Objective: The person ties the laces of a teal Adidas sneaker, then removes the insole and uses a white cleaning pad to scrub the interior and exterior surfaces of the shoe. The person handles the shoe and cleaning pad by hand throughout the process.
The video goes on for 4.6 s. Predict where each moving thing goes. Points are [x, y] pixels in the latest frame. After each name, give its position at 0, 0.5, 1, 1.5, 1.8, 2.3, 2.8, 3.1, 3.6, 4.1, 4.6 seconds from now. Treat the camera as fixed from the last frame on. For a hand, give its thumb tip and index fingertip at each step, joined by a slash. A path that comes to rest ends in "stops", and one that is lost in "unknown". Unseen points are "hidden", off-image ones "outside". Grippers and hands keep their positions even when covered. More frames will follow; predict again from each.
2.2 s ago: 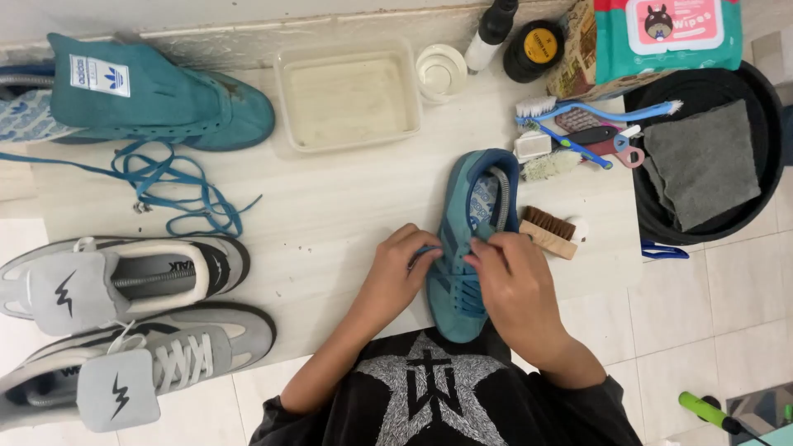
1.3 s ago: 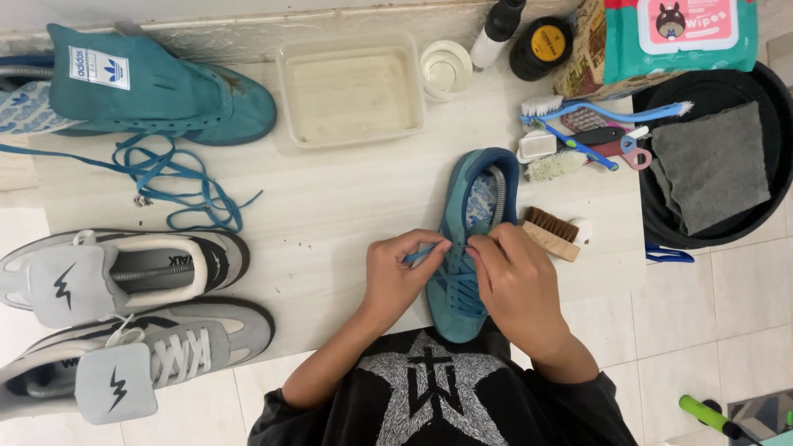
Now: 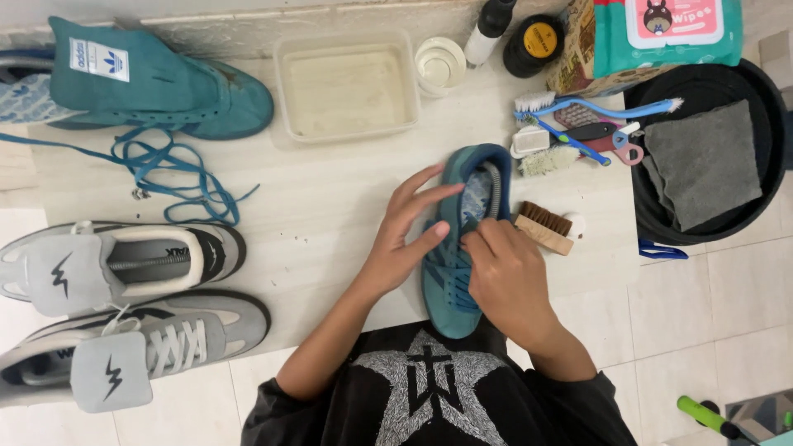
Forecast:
teal Adidas sneaker: [465, 242] [461, 252] [457, 251] [460, 255] [464, 252] [470, 243] [476, 240] [476, 242] stops
teal shoelace: [460, 280] [463, 292] [449, 288] [525, 255] [510, 248] [504, 251] [511, 251] [509, 254] [507, 262] [508, 262] [504, 267]
left hand: [449, 220]/[459, 182] [469, 225]/[485, 184] [454, 230]/[478, 186] [440, 236]/[476, 189] [457, 223]/[478, 189] [506, 285]/[502, 257] [507, 273]/[498, 257] [502, 279]/[498, 259] [500, 264]/[490, 255] [500, 266]/[494, 267] [491, 266]/[489, 265]
right hand: [467, 238]/[468, 244] [477, 252]/[472, 255] [447, 251]/[450, 249] [738, 241]/[709, 218] [596, 185]/[595, 190] [509, 248]/[505, 235] [511, 245]/[508, 246] [513, 238]/[508, 240] [519, 238]/[513, 243] [516, 237]/[510, 243] [526, 238]/[517, 247]

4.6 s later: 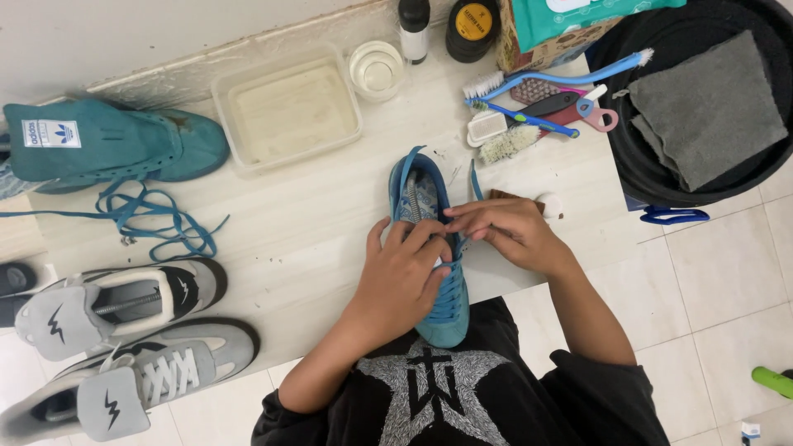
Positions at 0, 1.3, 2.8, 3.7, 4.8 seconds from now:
teal shoelace: [454, 266] [454, 264] [427, 288] [423, 288] [430, 289]
left hand: [444, 266]/[444, 264] [455, 270]/[451, 259] [414, 271]/[409, 273] [416, 259]/[408, 247] [415, 270]/[417, 271]
right hand: [468, 233]/[466, 243] [453, 213]/[453, 223] [445, 259]/[445, 261] [424, 263]/[423, 230] [445, 264]/[445, 261]

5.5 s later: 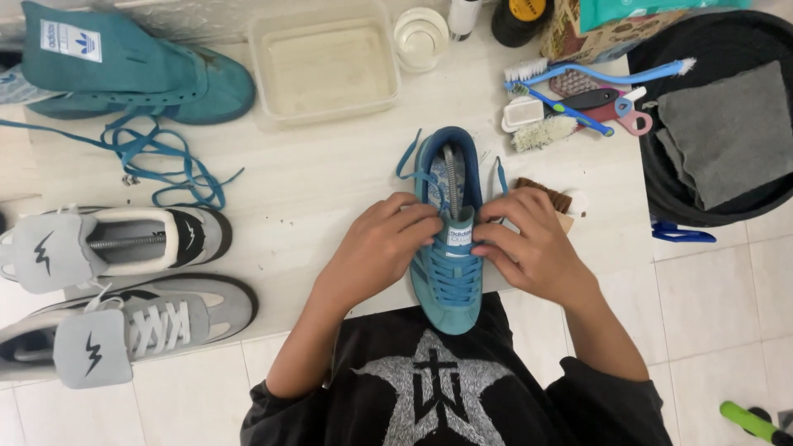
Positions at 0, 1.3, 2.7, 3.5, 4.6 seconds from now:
teal Adidas sneaker: [447, 233] [412, 258] [400, 252] [399, 259] [397, 252]
teal shoelace: [454, 269] [418, 282] [410, 273] [411, 283] [412, 275]
left hand: [436, 230]/[444, 226] [406, 252]/[400, 255] [378, 199]/[380, 201] [358, 259]/[360, 259] [390, 268]/[388, 273]
right hand: [471, 244]/[473, 236] [433, 251]/[434, 254] [409, 191]/[414, 197] [451, 238]/[445, 232] [432, 249]/[439, 257]

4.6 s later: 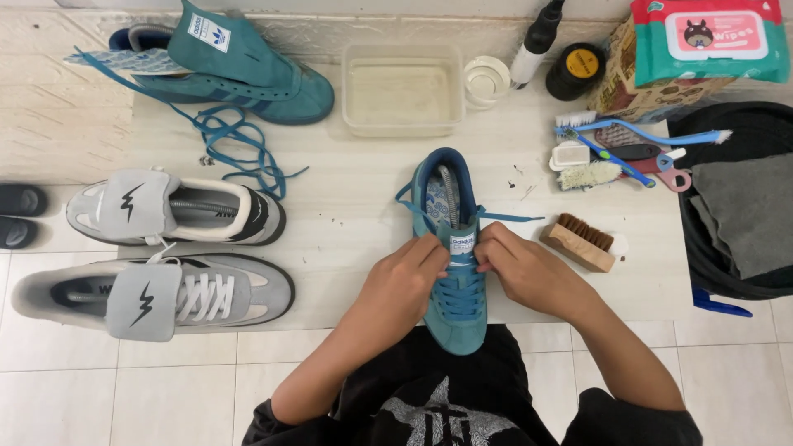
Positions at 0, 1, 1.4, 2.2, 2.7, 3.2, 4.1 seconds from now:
left hand: [443, 264]/[440, 269] [492, 315]/[424, 249] [489, 308]/[435, 244] [445, 258]/[449, 248] [446, 255]/[443, 255] [422, 217]/[441, 211] [418, 209]/[449, 176]
right hand: [480, 258]/[486, 267] [436, 207]/[437, 146] [452, 196]/[432, 159] [483, 250]/[480, 239] [479, 243]/[478, 247] [489, 214]/[464, 210] [518, 282]/[500, 237]

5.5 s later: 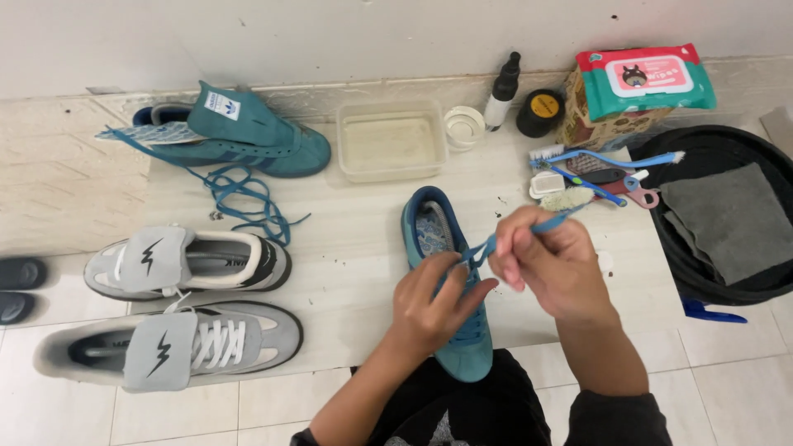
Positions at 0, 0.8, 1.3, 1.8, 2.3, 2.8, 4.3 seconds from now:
teal shoelace: [477, 256] [469, 283] [468, 294] [469, 288] [453, 301] [459, 296] [450, 288]
left hand: [486, 276]/[466, 269] [450, 264]/[459, 263] [467, 267]/[470, 242] [498, 275]/[468, 222] [493, 276]/[476, 237] [463, 325]/[459, 330] [349, 288]/[377, 313]
right hand: [516, 233]/[495, 252] [532, 271]/[541, 255] [473, 292]/[470, 300] [453, 307]/[451, 312] [472, 299]/[457, 291] [480, 295]/[475, 311] [505, 276]/[494, 265]

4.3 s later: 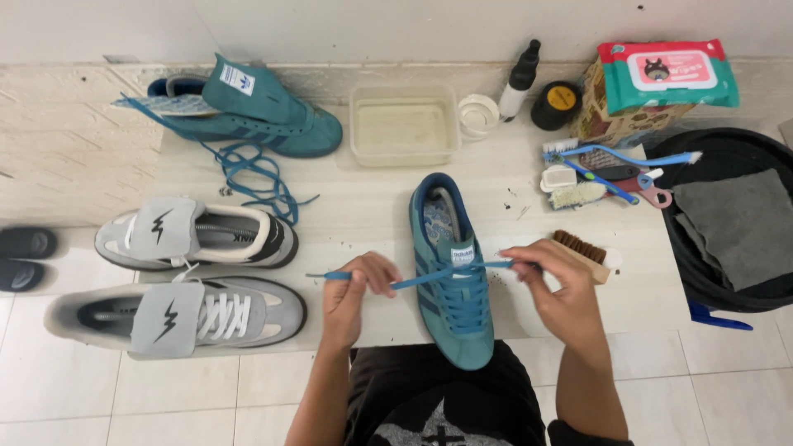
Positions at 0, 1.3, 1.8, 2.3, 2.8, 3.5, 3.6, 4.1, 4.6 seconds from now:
teal shoelace: [456, 273] [460, 272] [470, 285] [479, 278] [472, 276] [466, 273] [464, 281] [466, 277] [458, 274]
left hand: [355, 266]/[381, 293] [439, 274]/[427, 279] [467, 279]/[471, 283] [463, 278]/[482, 266] [463, 282]/[467, 273] [458, 279]/[464, 277] [441, 274]/[450, 269] [471, 284]/[460, 278] [444, 277]/[437, 278]
right hand: [511, 264]/[501, 251] [489, 237]/[487, 249] [497, 285]/[493, 289] [484, 286]/[485, 285] [477, 276]/[477, 277] [486, 268]/[469, 260] [497, 270]/[477, 268] [475, 269]/[465, 274] [488, 261]/[503, 251]

